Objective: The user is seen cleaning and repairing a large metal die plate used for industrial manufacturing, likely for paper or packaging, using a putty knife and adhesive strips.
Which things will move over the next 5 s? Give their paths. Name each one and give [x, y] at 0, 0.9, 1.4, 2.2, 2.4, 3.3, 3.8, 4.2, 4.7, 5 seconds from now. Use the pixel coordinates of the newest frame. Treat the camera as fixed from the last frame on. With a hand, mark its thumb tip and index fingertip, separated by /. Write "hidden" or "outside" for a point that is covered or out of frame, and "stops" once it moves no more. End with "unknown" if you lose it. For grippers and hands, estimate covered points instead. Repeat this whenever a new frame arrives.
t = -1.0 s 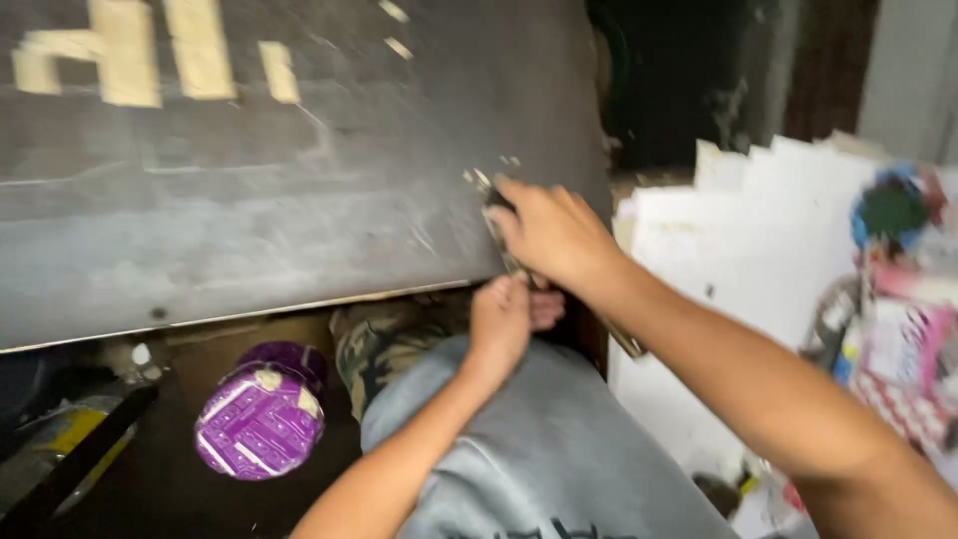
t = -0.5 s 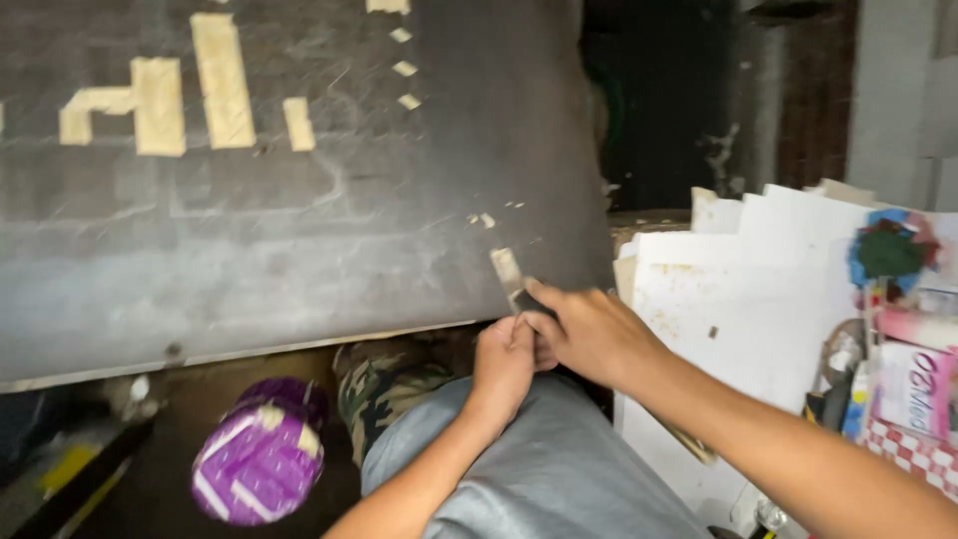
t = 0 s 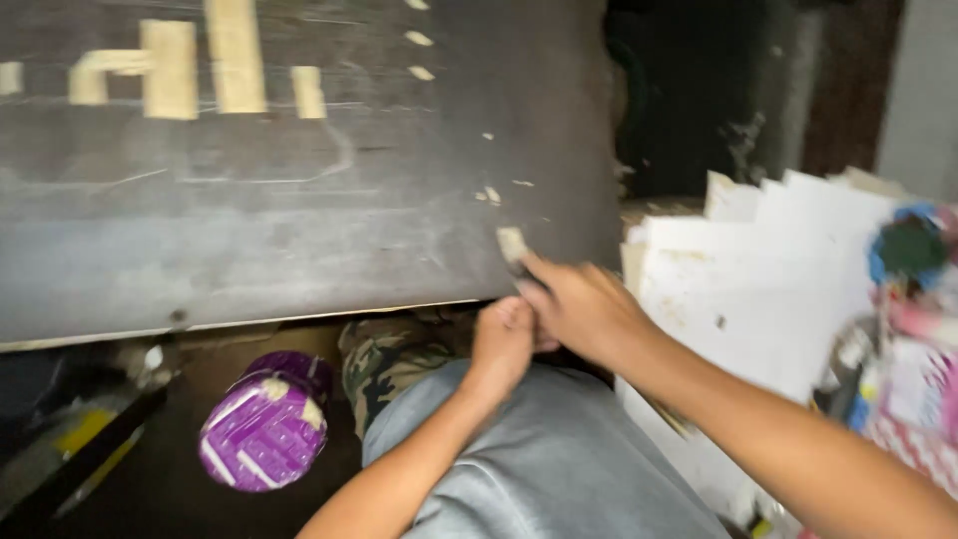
black-bladed putty knife: [569, 317] [505, 296] [688, 154] [763, 332] [766, 351] [833, 382] [833, 382] [833, 382] [833, 382] [831, 365]
small worn metal strip: [515, 255] [225, 340] [254, 322] [475, 269] [508, 261] [765, 357] [801, 372] [808, 362] [790, 336] [767, 332]
left hand: [525, 300]/[547, 313] [285, 352]/[309, 333] [293, 346]/[314, 328] [354, 240]/[360, 251] [504, 296]/[505, 296] [586, 359]/[581, 338] [594, 348]/[599, 332] [596, 355]/[601, 336] [589, 356]/[598, 340] [585, 362]/[596, 345]
right hand: [524, 289]/[523, 251] [498, 303]/[490, 271] [646, 128]/[641, 132] [775, 313]/[780, 307] [744, 338]/[763, 335] [740, 366]/[739, 364] [766, 375]/[768, 371] [744, 384]/[762, 377] [767, 345]/[767, 343] [759, 358]/[782, 352]

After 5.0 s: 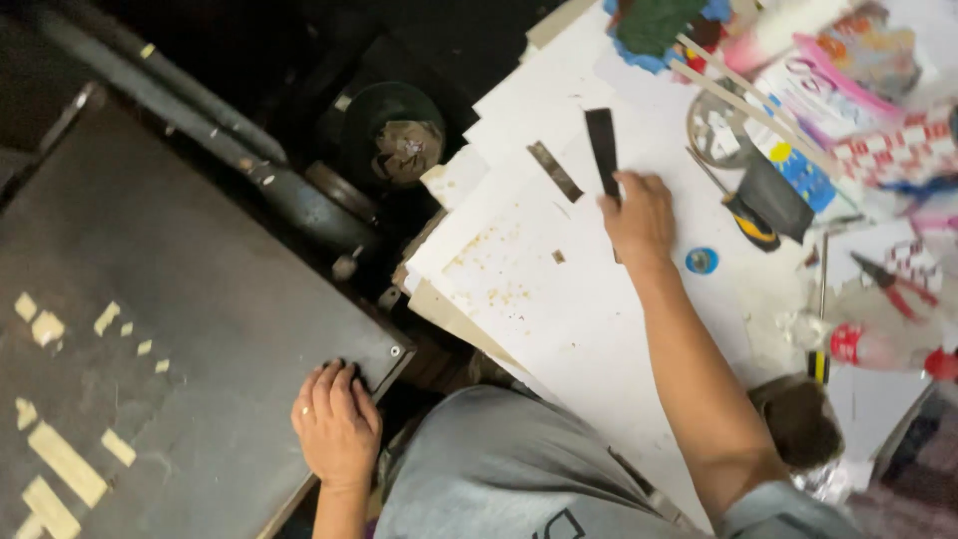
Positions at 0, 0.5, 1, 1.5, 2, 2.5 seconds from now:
black-bladed putty knife: [609, 174] [453, 279] outside outside outside outside
left hand: [356, 386]/[347, 370] [272, 437]/[225, 411] outside/[122, 525] outside outside outside
right hand: [595, 205]/[611, 180] [508, 271]/[494, 244] outside/[157, 519] [77, 400]/[60, 368] [30, 363]/[37, 335] [37, 367]/[44, 337]

